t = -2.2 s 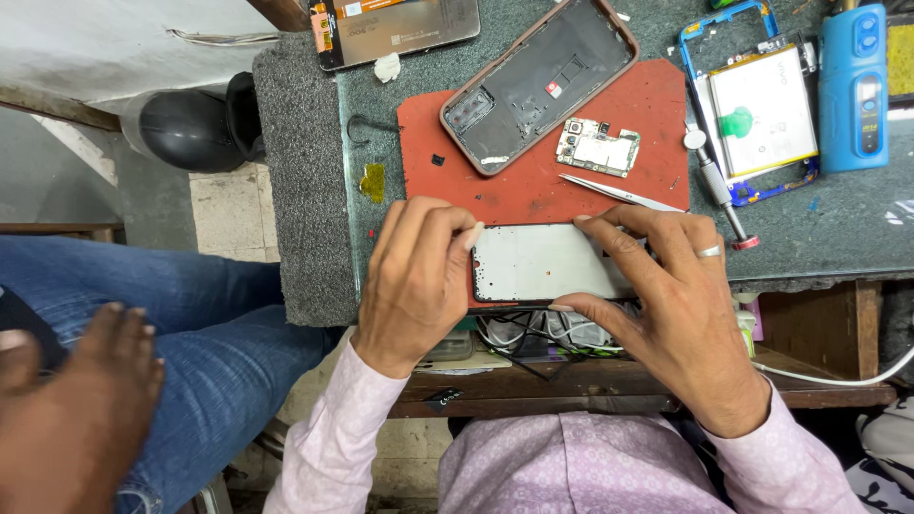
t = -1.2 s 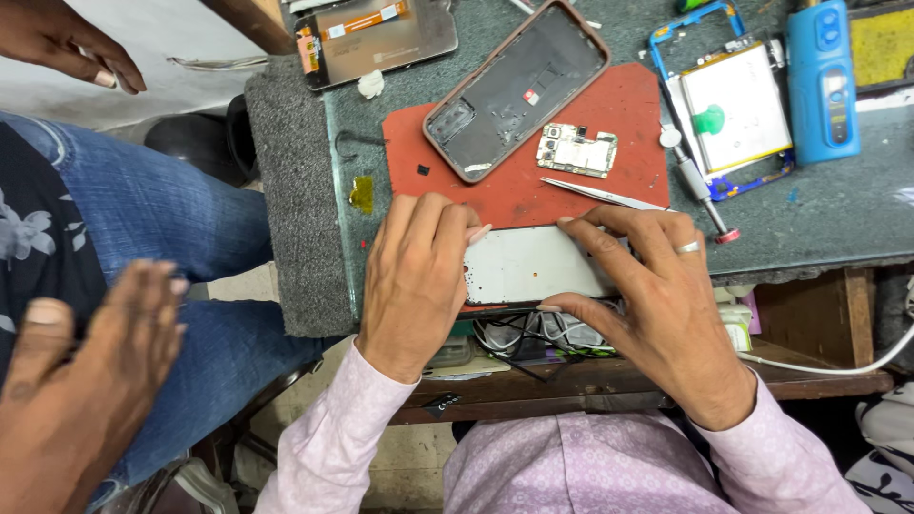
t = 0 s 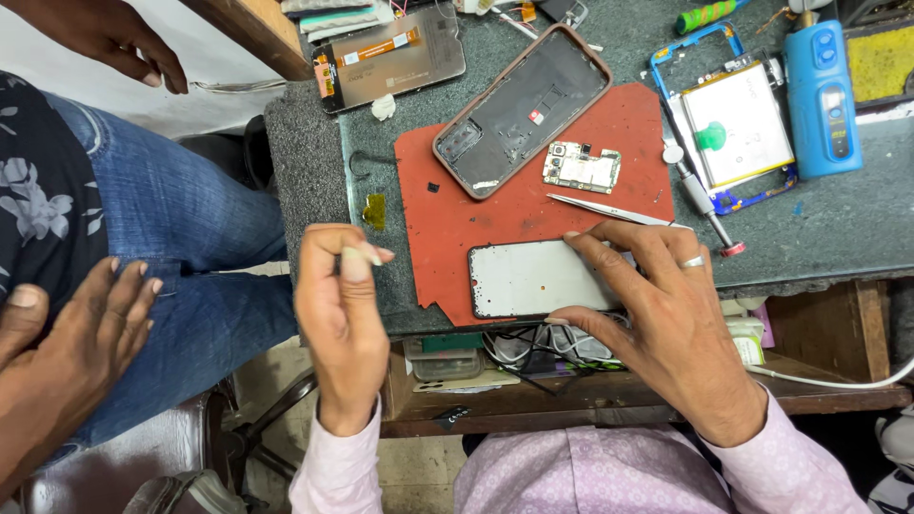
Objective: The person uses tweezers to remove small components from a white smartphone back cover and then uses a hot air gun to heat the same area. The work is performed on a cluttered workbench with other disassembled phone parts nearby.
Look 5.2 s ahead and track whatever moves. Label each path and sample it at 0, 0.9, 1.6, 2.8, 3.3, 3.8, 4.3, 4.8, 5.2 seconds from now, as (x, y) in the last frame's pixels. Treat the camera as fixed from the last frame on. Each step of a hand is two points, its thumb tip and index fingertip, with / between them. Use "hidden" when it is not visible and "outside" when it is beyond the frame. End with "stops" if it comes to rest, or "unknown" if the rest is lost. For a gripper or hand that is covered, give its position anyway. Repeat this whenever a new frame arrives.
left hand: (356, 249)/(371, 255) (478, 239)/(464, 248) (382, 246)/(384, 257) (467, 250)/(455, 247) (446, 243)/(445, 243) (457, 241)/(446, 257) (532, 258)/(518, 229) (572, 237)/(529, 225) (586, 229)/(546, 218)
right hand: (562, 320)/(578, 236) (562, 323)/(581, 239) (561, 322)/(577, 239) (559, 323)/(578, 237) (555, 315)/(579, 229) (567, 313)/(592, 225) (622, 227)/(630, 205) (600, 318)/(628, 227) (597, 310)/(622, 220)

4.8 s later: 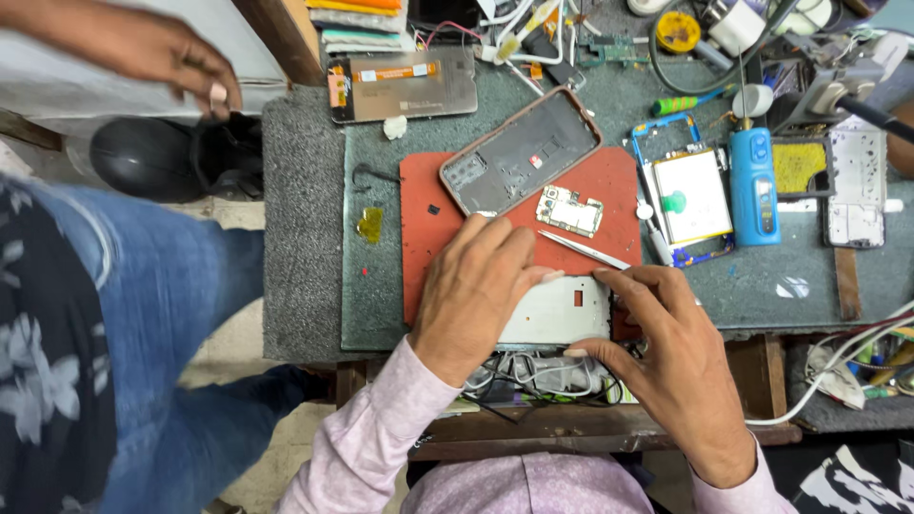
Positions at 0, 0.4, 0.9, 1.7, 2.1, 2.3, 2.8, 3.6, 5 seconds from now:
left hand: (557, 274)/(519, 259) (567, 267)/(533, 254) (582, 272)/(548, 248) (585, 266)/(540, 252) (552, 276)/(536, 271) (565, 269)/(534, 261) (582, 270)/(540, 260) (591, 263)/(547, 250) (578, 257)/(541, 253)

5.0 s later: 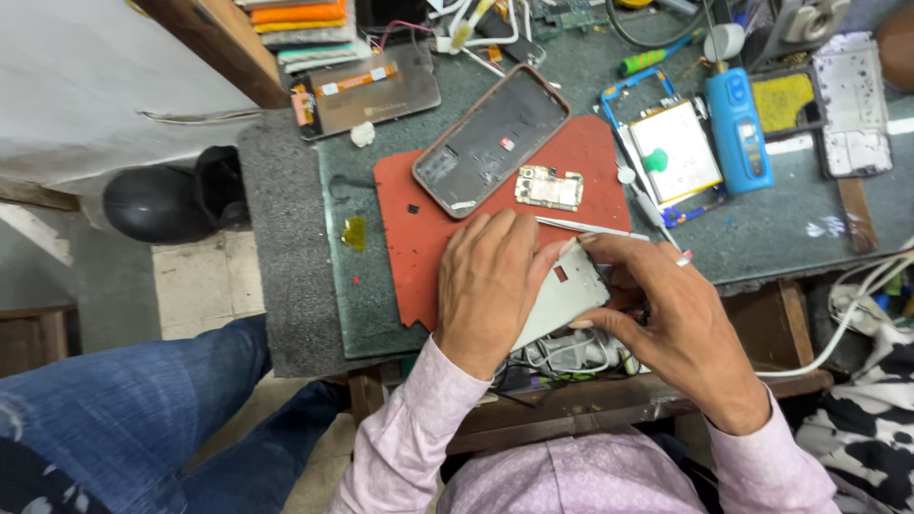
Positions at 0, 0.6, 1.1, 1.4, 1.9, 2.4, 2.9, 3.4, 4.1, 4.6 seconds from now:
white phone back cover: (544, 300) (539, 303) (537, 295) (530, 298) (527, 311) (530, 308) (533, 302) (531, 302) (538, 312) (539, 308)
metal tweezers: (590, 228) (590, 228) (590, 228) (590, 228) (590, 228) (590, 228) (590, 228) (595, 233) (636, 237) (681, 293)
left hand: (563, 247)/(525, 249) (553, 251)/(526, 256) (546, 278)/(527, 251) (546, 343)/(516, 261) (539, 351)/(519, 269) (542, 349)/(521, 268) (542, 345)/(521, 264) (541, 343)/(515, 261) (525, 284)/(515, 279) (520, 275)/(510, 270)
right hand: (581, 323)/(592, 245) (578, 324)/(591, 242) (575, 317)/(591, 234) (571, 287)/(584, 239) (564, 251)/(569, 238) (587, 239)/(584, 232) (597, 249)/(610, 241) (587, 229)/(591, 209) (635, 239)/(645, 232) (649, 284)/(655, 272)

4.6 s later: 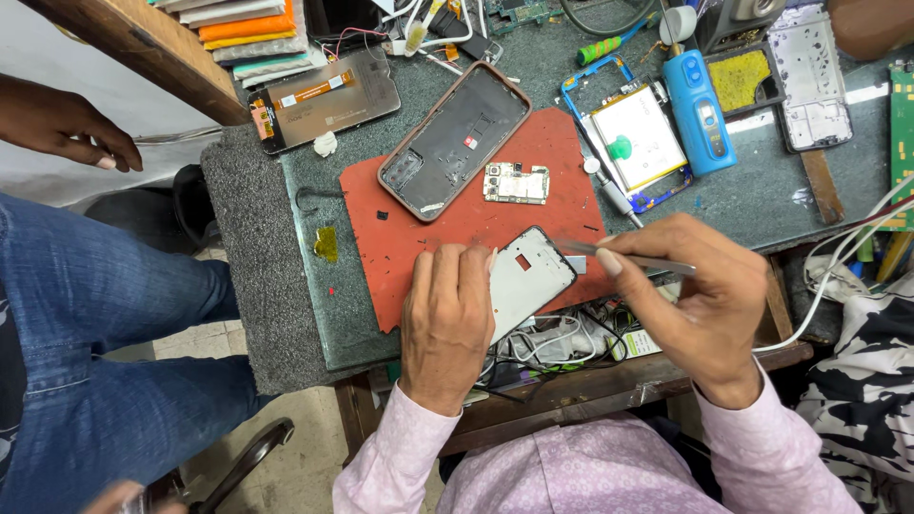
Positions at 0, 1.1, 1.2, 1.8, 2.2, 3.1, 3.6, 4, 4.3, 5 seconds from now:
white phone back cover: (510, 290) (496, 281) (498, 283) (495, 267) (497, 272) (481, 280) (480, 277) (479, 271) (488, 278) (444, 296)
metal tweezers: (627, 258) (554, 286) (555, 287) (553, 272) (548, 288) (533, 288) (527, 287) (527, 280) (533, 290) (495, 309)
left hand: (489, 260)/(479, 255) (475, 274)/(470, 237) (482, 281)/(474, 244) (477, 274)/(480, 242) (478, 276)/(478, 249) (464, 282)/(462, 255) (459, 280)/(457, 256) (461, 276)/(457, 250) (472, 279)/(468, 255) (426, 296)/(428, 272)
right hand: (611, 256)/(615, 244) (533, 288)/(527, 268) (532, 289)/(526, 269) (533, 275)/(533, 252) (522, 283)/(519, 264) (516, 274)/(518, 259) (522, 269)/(526, 257) (523, 263)/(529, 255) (515, 267)/(519, 257) (481, 287)/(485, 278)

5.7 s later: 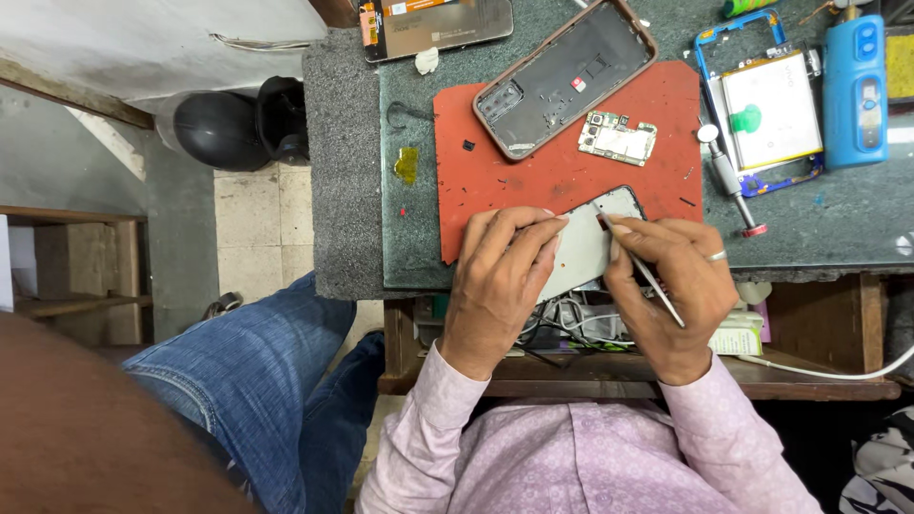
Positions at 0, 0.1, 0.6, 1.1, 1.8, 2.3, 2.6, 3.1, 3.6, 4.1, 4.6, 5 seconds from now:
metal tweezers: (640, 266) (643, 264) (637, 268) (634, 271) (630, 271) (634, 270) (642, 268) (637, 269) (647, 263) (625, 274) (633, 267) (655, 219)
right hand: (614, 239)/(622, 233) (617, 238)/(625, 230) (611, 245)/(620, 234) (607, 247)/(616, 239) (608, 251)/(614, 240) (610, 244)/(618, 238) (615, 241)/(623, 232) (608, 247)/(616, 236) (619, 238)/(628, 227) (597, 252)/(605, 240) (604, 242)/(615, 229) (613, 217)/(626, 206)

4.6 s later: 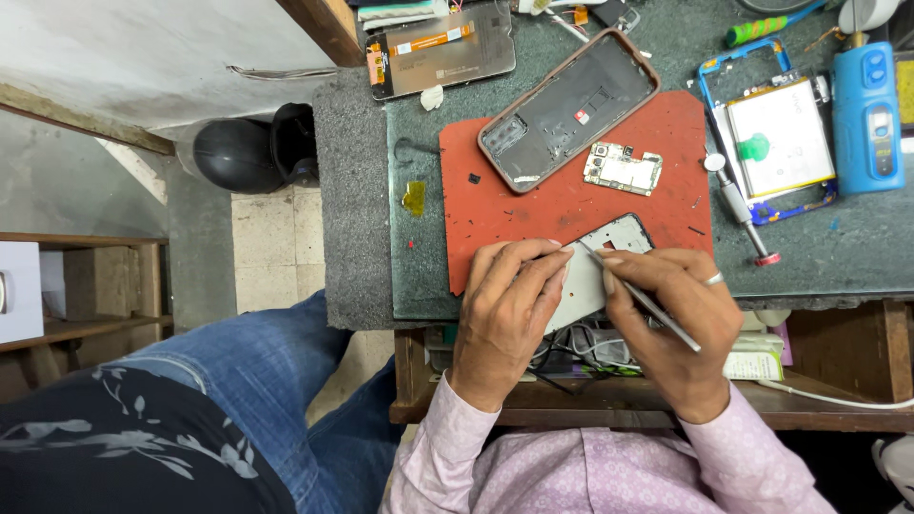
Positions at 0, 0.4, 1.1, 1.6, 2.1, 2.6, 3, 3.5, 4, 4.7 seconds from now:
metal tweezers: (640, 297) (661, 248) (673, 245) (695, 269) (676, 269) (680, 263) (682, 264) (656, 287) (669, 287) (660, 284)
left hand: (563, 274)/(566, 249) (563, 276)/(566, 251) (568, 275)/(571, 252) (596, 246)/(581, 236) (588, 236)/(568, 243) (571, 237)/(567, 235) (543, 208)/(529, 228) (567, 280)/(554, 235) (586, 290)/(572, 242) (584, 291)/(572, 243)
right hand: (610, 271)/(620, 259) (617, 247)/(630, 236) (625, 245)/(639, 231) (655, 252)/(669, 240) (640, 254)/(651, 245) (644, 251)/(658, 239) (643, 253)/(658, 239) (621, 272)/(633, 265) (630, 267)/(640, 259) (631, 269)/(639, 262)

